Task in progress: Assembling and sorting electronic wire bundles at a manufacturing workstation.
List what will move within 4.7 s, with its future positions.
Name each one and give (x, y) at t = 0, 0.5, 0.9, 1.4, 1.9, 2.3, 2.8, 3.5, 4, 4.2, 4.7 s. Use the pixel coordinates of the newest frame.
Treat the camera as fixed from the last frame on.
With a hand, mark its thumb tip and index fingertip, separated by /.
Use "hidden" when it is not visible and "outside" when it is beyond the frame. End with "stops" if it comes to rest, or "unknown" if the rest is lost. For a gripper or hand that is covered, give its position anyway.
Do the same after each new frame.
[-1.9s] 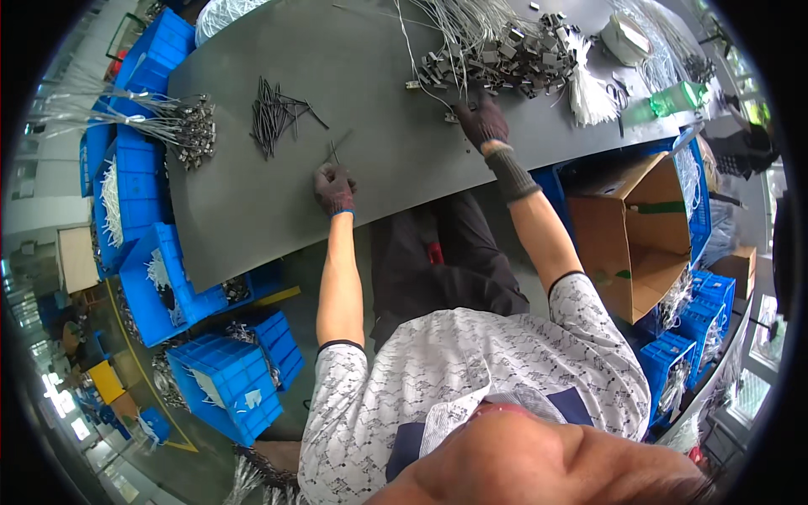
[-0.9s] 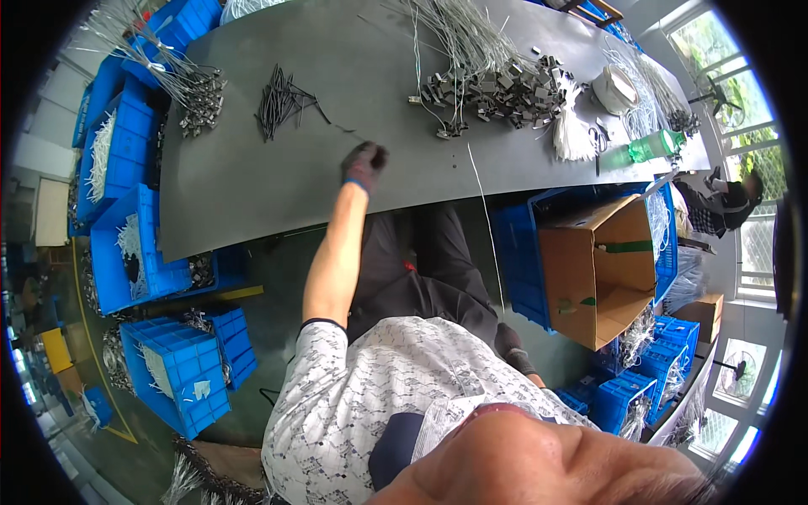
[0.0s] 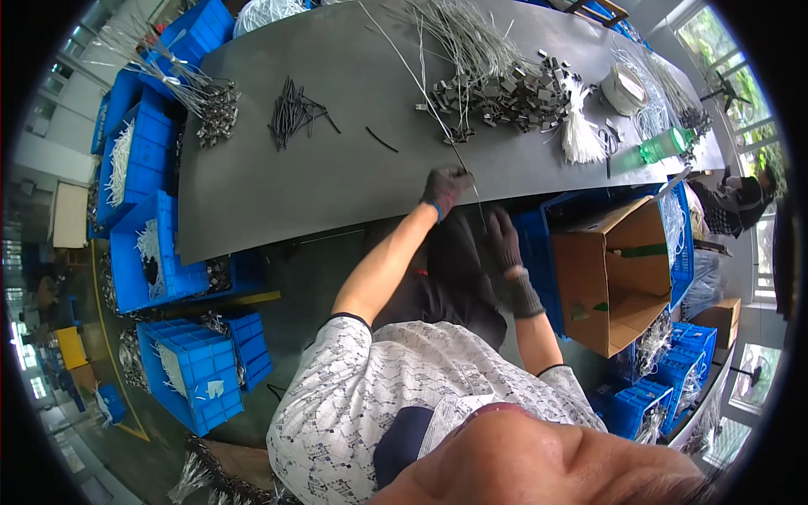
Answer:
white wire with metal end block: (427, 98) (391, 86) stops
white wire with metal end block: hidden hidden (469, 79) (486, 101) (515, 238) (462, 207) (443, 104) (409, 83) stops
white wire with metal end block: hidden hidden hidden hidden hidden hidden hidden (474, 99) (494, 188) (508, 238) (462, 201)
short black sleeve tube: (460, 159) (413, 131) stops
short black sleeve tube: (381, 140) (381, 140) (393, 134) (416, 159) (451, 157) (380, 106) (461, 164) (421, 138) stops
short black sleeve tube: hidden hidden hidden hidden hidden hidden hidden (328, 111) (344, 130) (385, 128) (380, 99)
left hand: (468, 176)/(469, 178) (426, 152)/(422, 157) (377, 146)/(375, 137) (426, 167)/(426, 171) (460, 168)/(461, 172) (404, 117)/(403, 117) (462, 177)/(462, 182) (352, 127)/(342, 132) (356, 141)/(357, 145) (393, 141)/(393, 143) (408, 106)/(411, 109)
right hand: (488, 223)/(493, 210) (462, 140)/(479, 130) (471, 133)/(477, 135) (483, 160)/(478, 161) (507, 341)/(506, 337) (506, 306)/(504, 302) (471, 189)/(478, 177) (467, 160)/(473, 154) (503, 278)/(504, 274) (511, 342)/(510, 340) (504, 296)/(504, 294)

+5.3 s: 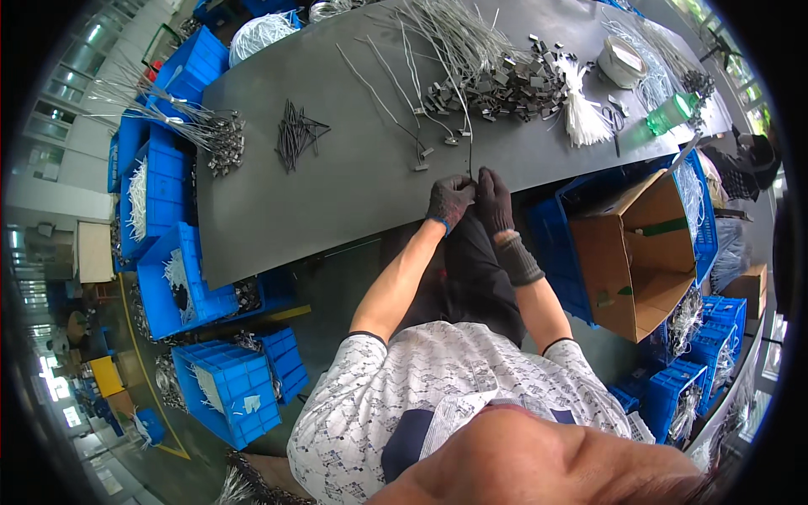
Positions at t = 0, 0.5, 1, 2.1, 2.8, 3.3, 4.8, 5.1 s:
white wire with metal end block: (465, 107) (390, 88) (376, 92) stops
white wire with metal end block: hidden (408, 78) (430, 94) (457, 201) (407, 115) (386, 90) (369, 90) (369, 90)
white wire with metal end block: hidden hidden hidden hidden hidden hidden (505, 223) (458, 194)
short black sleeve tube: (470, 162) (397, 129) (365, 139) stops
short black sleeve tube: hidden hidden hidden (393, 118) (423, 142) (405, 132) stops
left hand: (473, 185)/(476, 187) (410, 148)/(412, 153) (319, 155)/(308, 144) (389, 118)/(390, 120) (438, 159)/(441, 165) (412, 155)/(415, 160) (383, 165)/(383, 167) (419, 130)/(418, 131)
right hand: (479, 179)/(477, 175) (439, 141)/(452, 134) (454, 157)/(459, 162) (531, 278)/(529, 271) (475, 196)/(470, 198) (428, 139)/(436, 138) (535, 321)/(536, 318) (514, 286)/(513, 283)

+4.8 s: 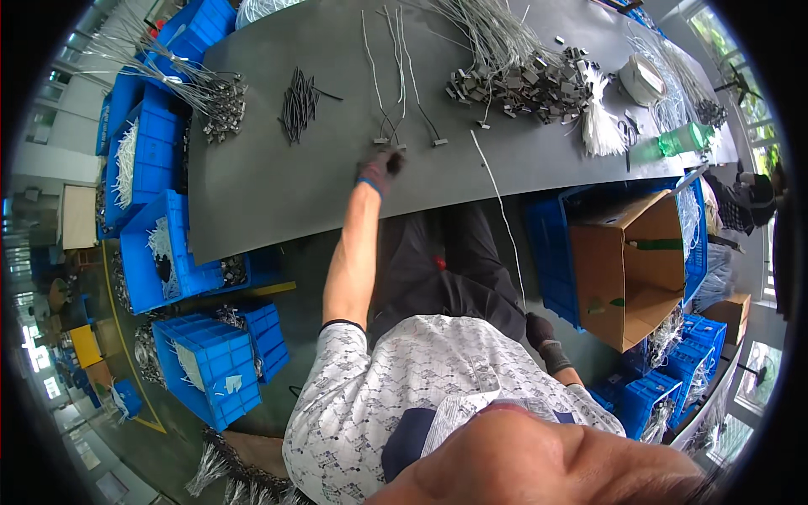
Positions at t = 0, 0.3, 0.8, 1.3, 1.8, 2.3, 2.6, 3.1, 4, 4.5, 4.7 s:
white wire with metal end block: (506, 221) (466, 187) (461, 152) (406, 72) (398, 73) stops
white wire with metal end block: hidden hidden hidden (484, 71) (464, 71) (512, 218) (485, 181) (490, 192) (461, 112) (433, 83) (409, 75)
short black sleeve tube: hidden (408, 108) (447, 126) (421, 118) (415, 118) (415, 118) (415, 118) (415, 118) (415, 118) (415, 118) hidden
short black sleeve tube: hidden hidden hidden (320, 95) (321, 101) (322, 107) (348, 104) (426, 99) (483, 162) (442, 125) (424, 119)
left hand: (388, 147)/(388, 149) (437, 117)/(435, 118) (456, 144)/(458, 151) (426, 143)/(429, 139) (296, 104)/(286, 108) (329, 117)/(334, 119) (412, 124)/(411, 125) (434, 103)/(436, 105) (488, 171)/(487, 173) (452, 140)/(456, 144) (385, 120)/(384, 125)
right hand: (525, 321)/(525, 317) (510, 285)/(508, 281) (508, 245)/(508, 238) (462, 126)/(478, 115) (454, 124)/(450, 131) (529, 319)/(529, 315) (513, 277)/(511, 275) (517, 284)/(515, 282) (506, 195)/(502, 190) (471, 132)/(480, 120) (492, 94)/(510, 83)

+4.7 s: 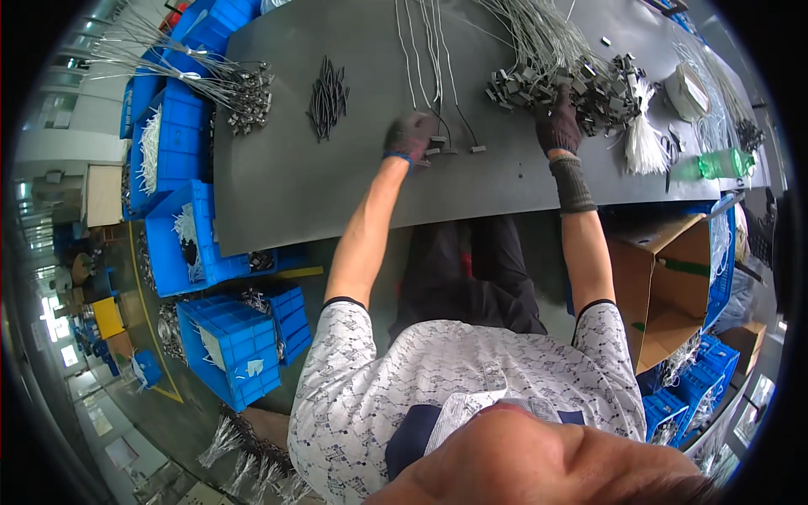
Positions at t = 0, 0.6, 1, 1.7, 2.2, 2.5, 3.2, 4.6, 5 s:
white wire with metal end block: hidden (559, 93) (552, 167) (513, 193) (522, 192) (525, 203) (522, 218) (426, 77) (426, 77)
white wire with metal end block: hidden hidden hidden hidden hidden hidden hidden (561, 90) (565, 108)
short black sleeve tube: hidden hidden (339, 124) (475, 105) (477, 99) (481, 105) (461, 100) (462, 131) (462, 131)
left hand: (425, 121)/(424, 125) (333, 130)/(324, 135) (355, 135)/(353, 137) (506, 129)/(507, 130) (493, 114)/(497, 113) (489, 112)/(491, 113) (482, 118)/(485, 127) (361, 108)/(344, 84) (369, 135)/(363, 133)
right hand: (540, 102)/(559, 91) (547, 145)/(546, 148) (551, 268)/(551, 266) (552, 289)/(552, 287) (556, 286)/(557, 285) (557, 293)/(558, 293) (554, 300)/(553, 297) (546, 131)/(556, 127) (556, 172)/(565, 168)

